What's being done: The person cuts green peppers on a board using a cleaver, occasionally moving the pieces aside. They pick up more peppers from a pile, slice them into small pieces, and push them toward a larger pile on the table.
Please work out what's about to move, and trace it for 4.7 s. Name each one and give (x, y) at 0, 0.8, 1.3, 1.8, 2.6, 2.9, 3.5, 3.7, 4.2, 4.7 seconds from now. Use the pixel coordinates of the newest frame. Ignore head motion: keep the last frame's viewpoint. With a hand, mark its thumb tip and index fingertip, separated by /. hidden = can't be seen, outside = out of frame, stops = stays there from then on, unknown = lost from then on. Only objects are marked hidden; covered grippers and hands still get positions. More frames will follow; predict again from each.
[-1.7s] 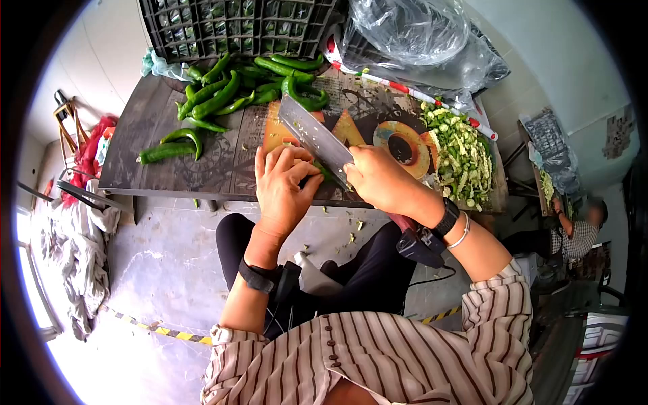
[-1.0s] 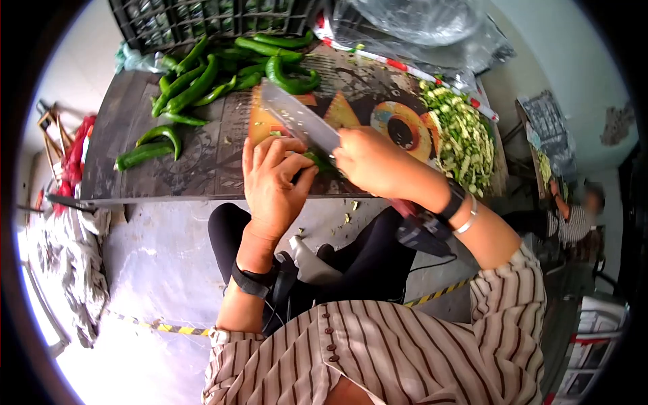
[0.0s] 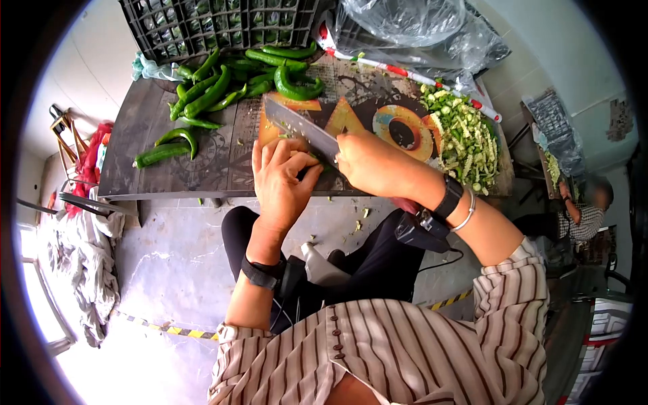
cleaver with red-brown handle: (303, 132) (305, 131) (300, 131) (309, 122) (294, 122) (302, 114) (283, 121) (279, 109) (292, 129) (292, 113)
left hand: (317, 164)/(312, 160) (308, 168)/(307, 163) (305, 170)/(302, 166) stops
right hand: (335, 157)/(344, 155) (333, 165)/(345, 162) (331, 168)/(343, 164) (336, 155)/(352, 163) (325, 156)/(336, 162) (326, 135)/(337, 140) (312, 153)/(324, 153) (303, 143)/(311, 139) (323, 154)/(333, 151) (318, 140)/(325, 144)

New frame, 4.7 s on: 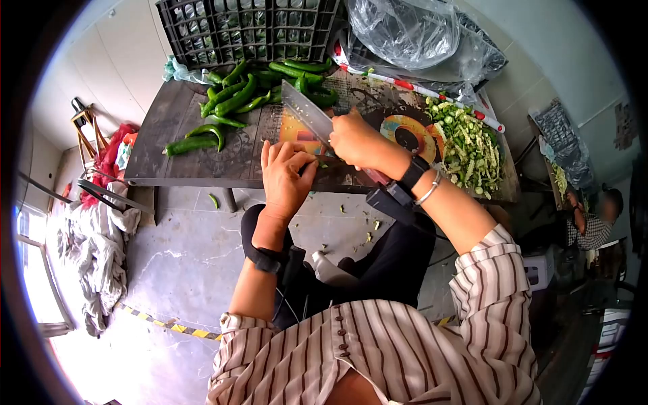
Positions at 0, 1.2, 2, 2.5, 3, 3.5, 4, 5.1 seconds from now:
cleaver with red-brown handle: (309, 115) (304, 125) (352, 111) (426, 192) (404, 182) (403, 180) (392, 181) (390, 183)
green pepper cut into thin slices: (322, 160) (317, 161) (326, 151) (326, 151) (375, 153) (375, 153) (389, 153) (393, 156)
left hand: (312, 160)/(310, 159) (310, 162)/(309, 159) (308, 163)/(308, 160) (317, 158)/(317, 140) (354, 147)/(360, 136) (343, 160)/(344, 140) (365, 153)/(374, 141) (370, 152)/(378, 140)
right hand: (331, 139)/(337, 144) (326, 153)/(335, 153) (363, 136)/(355, 138) (428, 211)/(427, 215) (405, 203)/(407, 208) (406, 203)/(406, 209) (396, 199)/(395, 205) (395, 200)/(396, 204)

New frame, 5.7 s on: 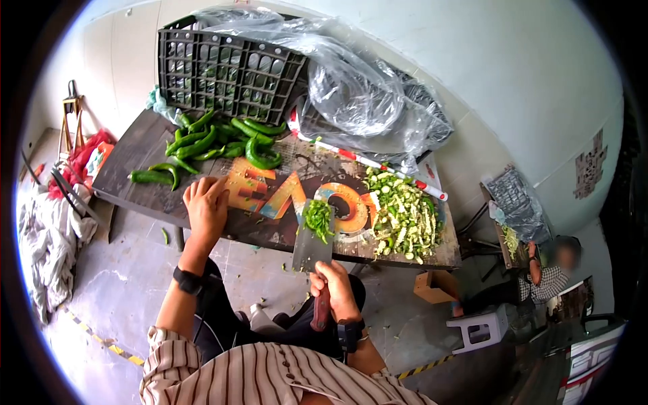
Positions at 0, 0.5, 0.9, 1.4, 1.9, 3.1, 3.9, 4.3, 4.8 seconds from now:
cleaver with red-brown handle: (314, 242) (358, 228) (426, 125) (348, 219) (270, 219) (335, 232) (381, 210) (352, 225) (393, 233)
green pepper cut into thin slices: (318, 219) (358, 200) (412, 76) hidden hidden hidden hidden hidden hidden
right hand: (318, 260)/(320, 266) (364, 244)/(368, 254) (433, 142)/(433, 150) (351, 240)/(352, 245) (281, 241)/(280, 244) (340, 253)/(336, 257) (388, 223)/(383, 224) (364, 243)/(361, 244) (400, 250)/(398, 251)

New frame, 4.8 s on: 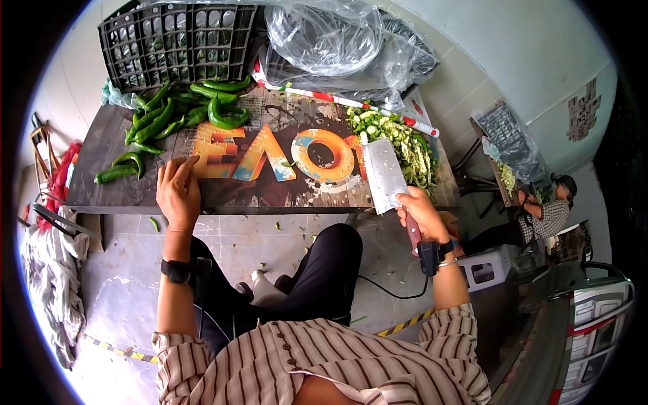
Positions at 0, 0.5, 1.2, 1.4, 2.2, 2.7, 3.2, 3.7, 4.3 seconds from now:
cleaver with red-brown handle: (386, 177) (330, 172) (407, 173) (448, 180) (423, 252) (482, 208) (440, 220) (455, 240) (354, 142)
left hand: (189, 167)/(194, 154) (189, 168)/(194, 156) (190, 168)/(195, 155) (190, 168)/(195, 155) (189, 167)/(195, 155) (189, 167)/(194, 156) (189, 168)/(195, 156) (192, 166)/(195, 153) (190, 125)/(195, 108)
right hand: (396, 194)/(393, 196) (350, 193)/(348, 196) (415, 193)/(412, 194) (448, 199)/(444, 205) (427, 261)/(423, 270) (462, 224)/(478, 212) (421, 248)/(438, 235) (435, 257)/(434, 265) (346, 178)/(346, 186)

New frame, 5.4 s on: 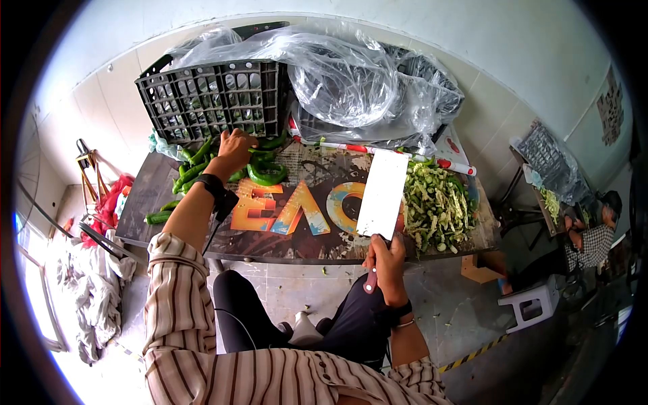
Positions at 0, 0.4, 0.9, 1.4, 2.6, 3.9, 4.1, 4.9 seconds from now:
cleaver with red-brown handle: (384, 196) (382, 196) (382, 196) (381, 197) (332, 193) (309, 190) (320, 192) (348, 207)
long green pepper: (259, 153) (260, 153) (272, 147) (290, 227) (306, 228) (308, 228) (308, 230) (310, 237)
left hand: (245, 152)/(254, 144) (243, 153)/(253, 145) (267, 149)/(276, 138) (280, 239)/(294, 232) (297, 235)/(298, 224) (296, 234)/(300, 225) (296, 235)/(301, 226) (299, 235)/(306, 230)
right hand: (375, 233)/(374, 245) (375, 233)/(374, 243) (374, 233)/(374, 244) (373, 232)/(374, 242) (355, 224)/(363, 231) (331, 213)/(340, 214) (338, 208)/(338, 212) (359, 242)/(363, 252)

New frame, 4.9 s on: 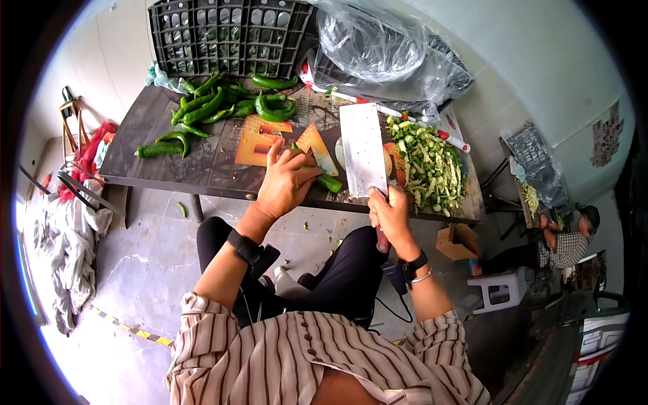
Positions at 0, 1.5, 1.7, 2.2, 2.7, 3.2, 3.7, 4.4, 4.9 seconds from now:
cleaver with red-brown handle: (363, 152) (349, 155) (349, 155) (346, 156) (345, 160) (344, 159) (343, 160) (340, 158) (333, 153)
long green pepper: (321, 177) (317, 164) stops
right hand: (370, 187)/(372, 198) (347, 203)/(349, 205) (345, 204)/(348, 206) (344, 203)/(348, 207) (344, 205)/(349, 207) (344, 206)/(349, 206) (343, 207)/(349, 206) (341, 204)/(347, 204) (338, 197)/(344, 197)

